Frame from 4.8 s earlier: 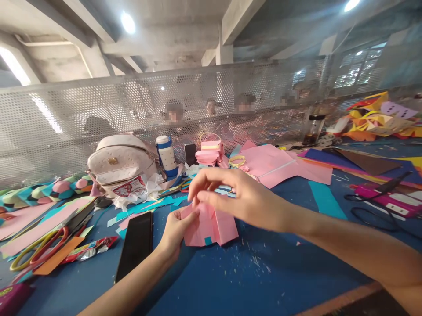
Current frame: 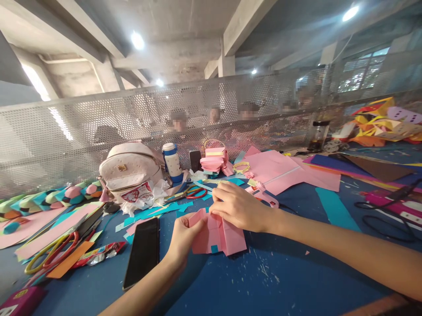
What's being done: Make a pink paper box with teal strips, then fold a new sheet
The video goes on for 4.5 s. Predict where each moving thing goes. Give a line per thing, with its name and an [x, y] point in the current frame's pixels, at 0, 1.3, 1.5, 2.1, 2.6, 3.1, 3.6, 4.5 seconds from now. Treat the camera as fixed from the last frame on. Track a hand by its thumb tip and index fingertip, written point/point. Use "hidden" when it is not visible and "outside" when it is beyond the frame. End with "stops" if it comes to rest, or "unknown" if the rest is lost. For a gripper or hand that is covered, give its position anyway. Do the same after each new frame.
pink paper box with teal handle: [217, 233] [216, 232] [217, 232] [216, 232] [216, 232] [216, 231] [209, 225] [212, 216]
left hand: [209, 215]/[208, 220] [209, 215]/[207, 220] [209, 215]/[208, 221] [209, 215]/[208, 220] [209, 215]/[208, 220] [209, 215]/[208, 221] [202, 208]/[204, 197] [195, 208]/[190, 202]
right hand: [213, 208]/[217, 213] [211, 208]/[217, 212] [210, 205]/[214, 210] [210, 206]/[214, 211] [210, 205]/[214, 211] [212, 204]/[216, 210] [219, 210]/[218, 210] [224, 222]/[219, 215]

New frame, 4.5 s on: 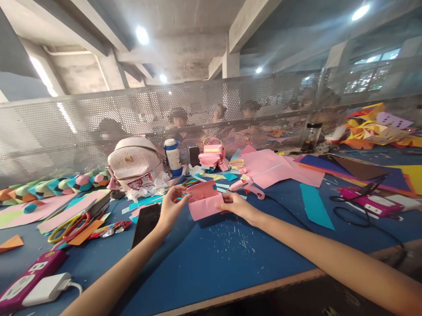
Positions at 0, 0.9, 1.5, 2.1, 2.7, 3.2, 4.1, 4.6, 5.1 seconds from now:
pink paper box with teal handle: [205, 201] [205, 210] [210, 214] stops
left hand: [191, 193]/[187, 189] [195, 201]/[190, 200] [199, 205]/[193, 204] stops
right hand: [215, 205]/[212, 201] [218, 199]/[219, 199] [217, 201]/[222, 200] [218, 199]/[221, 199] [219, 198]/[221, 199] [219, 198]/[220, 199] [220, 200]/[220, 199] [222, 193]/[221, 198] [220, 196]/[221, 199]

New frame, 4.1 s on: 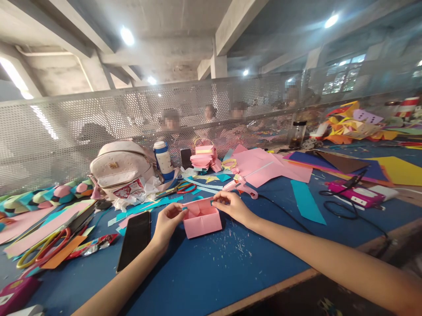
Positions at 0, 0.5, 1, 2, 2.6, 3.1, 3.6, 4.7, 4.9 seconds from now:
pink paper box with teal handle: [202, 219] [202, 218] [202, 219] [202, 217] [202, 217] [202, 221] [203, 226] [208, 225] [202, 213]
left hand: [189, 210]/[183, 211] [189, 210]/[183, 211] [188, 208]/[184, 211] [184, 205]/[188, 200] [192, 213]/[193, 210] [191, 212]/[182, 192] [191, 212]/[200, 209] [199, 228]/[200, 209] [191, 216]/[194, 201]
right hand: [213, 203]/[213, 202] [214, 195]/[214, 200] [212, 199]/[214, 202] [216, 202]/[209, 201] [207, 225]/[205, 217] [210, 216]/[201, 211] [210, 215]/[203, 212] [192, 196]/[199, 201] [186, 178]/[195, 185]

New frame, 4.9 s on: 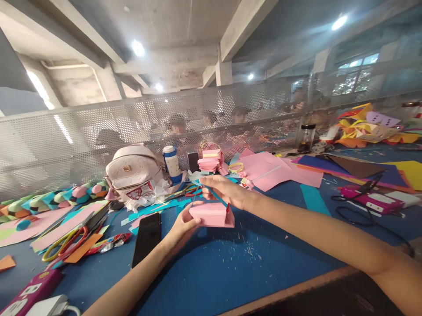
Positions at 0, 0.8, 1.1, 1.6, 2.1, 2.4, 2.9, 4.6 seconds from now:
pink paper box with teal handle: [212, 214] [197, 213] [197, 213] [195, 212] [191, 207] [191, 206] [190, 206] [204, 212]
left hand: [201, 218]/[203, 203] [191, 206]/[193, 196] [191, 205]/[194, 196] [193, 205]/[195, 196] [186, 200]/[189, 194] [185, 200]/[187, 196] [184, 200]/[187, 195] [199, 207]/[197, 201]
right hand: [198, 181]/[205, 187] [192, 201]/[200, 199] [195, 207]/[202, 203] [202, 204]/[202, 197] [198, 225]/[198, 227] [207, 213]/[212, 218] [217, 198]/[221, 204] [299, 246]/[275, 230]

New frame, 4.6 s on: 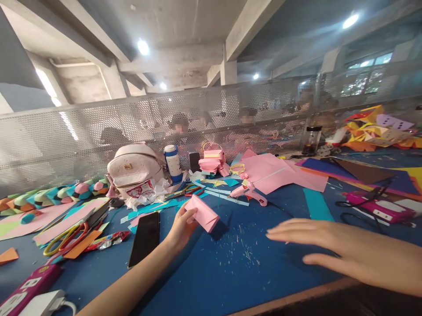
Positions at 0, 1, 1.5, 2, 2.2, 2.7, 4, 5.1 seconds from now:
teal paper strip: hidden hidden [164, 202] [164, 202] [164, 202] [162, 193] [211, 223] [207, 219]
right hand: [299, 254]/[274, 236] [214, 209]/[209, 181] [219, 217]/[205, 200] [207, 260]/[214, 262] [206, 258]/[207, 263] [213, 244]/[211, 249] [220, 213]/[219, 219] [226, 218]/[226, 224]

